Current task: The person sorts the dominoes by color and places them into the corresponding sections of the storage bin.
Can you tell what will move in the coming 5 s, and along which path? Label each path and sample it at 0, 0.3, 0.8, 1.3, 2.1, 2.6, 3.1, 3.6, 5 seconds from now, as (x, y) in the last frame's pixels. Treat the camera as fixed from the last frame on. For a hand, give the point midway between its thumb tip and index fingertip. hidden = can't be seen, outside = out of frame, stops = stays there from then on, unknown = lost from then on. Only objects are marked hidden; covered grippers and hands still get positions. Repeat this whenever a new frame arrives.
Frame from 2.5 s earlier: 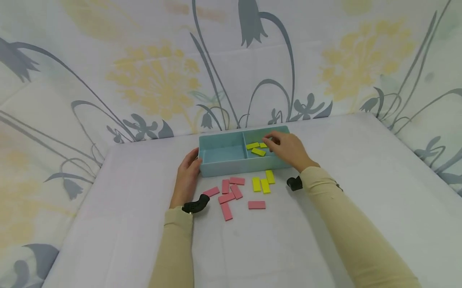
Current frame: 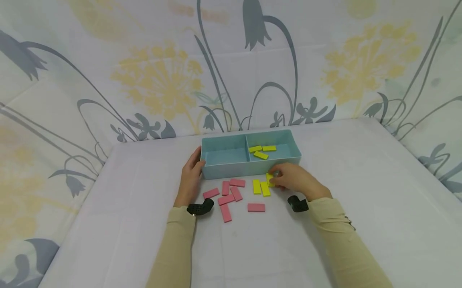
yellow domino: (270, 179) (270, 178) (270, 177) (270, 182) (269, 183) (269, 184) (265, 182) (265, 165) (284, 145)
right hand: (271, 178) (270, 180) (269, 181) (271, 183) (273, 184) (272, 185) (268, 182) (269, 164) (287, 147)

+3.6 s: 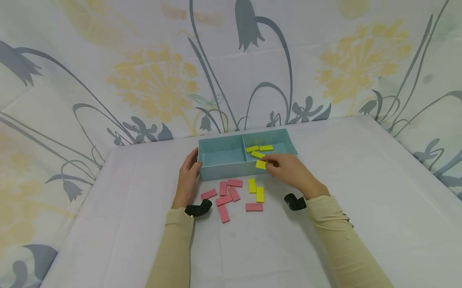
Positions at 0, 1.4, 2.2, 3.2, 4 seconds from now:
yellow domino: (261, 165) (280, 144) (283, 142) (274, 149) (274, 149)
right hand: (266, 163) (283, 146) stops

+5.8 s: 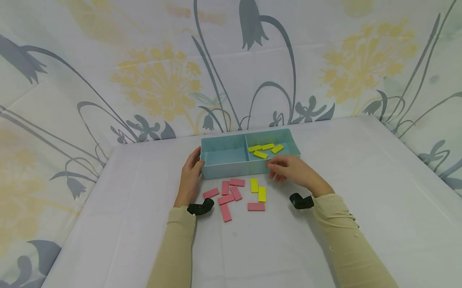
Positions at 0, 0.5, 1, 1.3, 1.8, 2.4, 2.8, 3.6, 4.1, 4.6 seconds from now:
right hand: (268, 167) (267, 177) (264, 183) (262, 186) (262, 186) (260, 189) (259, 189) (261, 188) stops

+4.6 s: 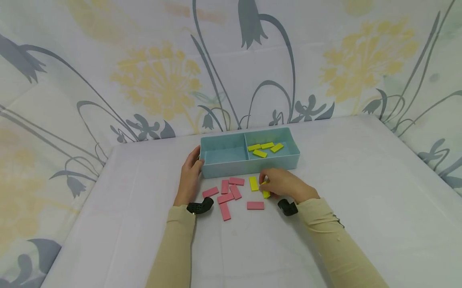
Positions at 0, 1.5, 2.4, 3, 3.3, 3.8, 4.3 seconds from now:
yellow domino: (266, 191) (269, 186) (269, 179) (266, 166) (269, 160) (271, 150) (280, 145)
right hand: (263, 186) (267, 181) (267, 175) (266, 162) (270, 156) (276, 147) (285, 143)

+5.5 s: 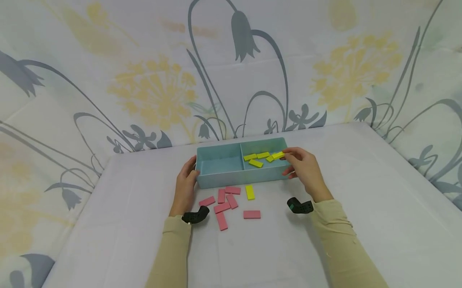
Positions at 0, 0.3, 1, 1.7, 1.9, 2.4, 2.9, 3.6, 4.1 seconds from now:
right hand: (285, 152) (284, 153) (282, 154) (283, 154) (283, 154) (282, 155) (281, 154) (271, 163) (265, 172)

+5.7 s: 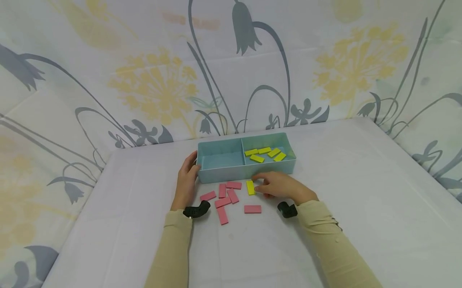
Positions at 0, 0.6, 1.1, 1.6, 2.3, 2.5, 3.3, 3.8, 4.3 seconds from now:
yellow domino: (250, 187) (250, 187) (250, 188) (250, 187) (251, 189) (251, 189) (252, 187) (256, 178) (261, 170)
right hand: (255, 186) (254, 187) (252, 187) (251, 188) (252, 188) (251, 187) (252, 184) (255, 174) (259, 167)

